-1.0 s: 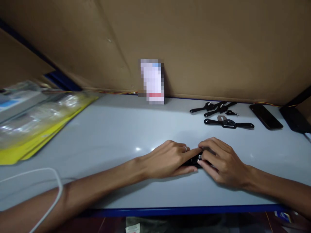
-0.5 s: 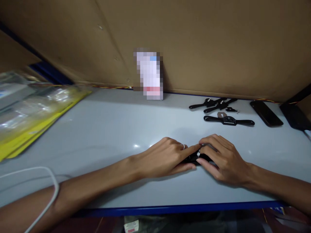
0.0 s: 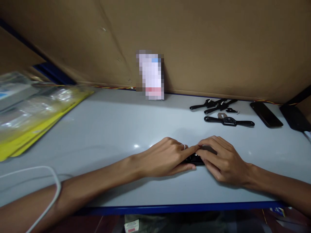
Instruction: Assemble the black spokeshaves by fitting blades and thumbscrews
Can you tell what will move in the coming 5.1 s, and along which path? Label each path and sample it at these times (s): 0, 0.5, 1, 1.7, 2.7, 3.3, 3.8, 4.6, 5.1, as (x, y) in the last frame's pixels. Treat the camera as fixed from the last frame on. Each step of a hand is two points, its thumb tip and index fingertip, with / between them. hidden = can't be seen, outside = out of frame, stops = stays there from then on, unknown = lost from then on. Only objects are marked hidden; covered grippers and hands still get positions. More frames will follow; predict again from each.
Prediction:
black spokeshave cap with blade and thumbscrew: (196, 156) (198, 155) (197, 155) (195, 156) (198, 155) (196, 156) (195, 156) (198, 153) (200, 150)
left hand: (197, 166)/(196, 149) (197, 166)/(198, 148) (196, 166)/(196, 150) (197, 165)/(195, 151) (196, 166)/(197, 148) (196, 165)/(194, 151) (196, 165)/(196, 149) (195, 165)/(186, 155) (193, 165)/(193, 146)
right hand: (206, 157)/(197, 155) (203, 154)/(203, 157) (202, 162)/(198, 163) (200, 162)/(196, 160) (201, 157)/(203, 160) (203, 156)/(197, 155) (198, 158)/(198, 159) (197, 156)/(198, 152) (197, 151)/(199, 150)

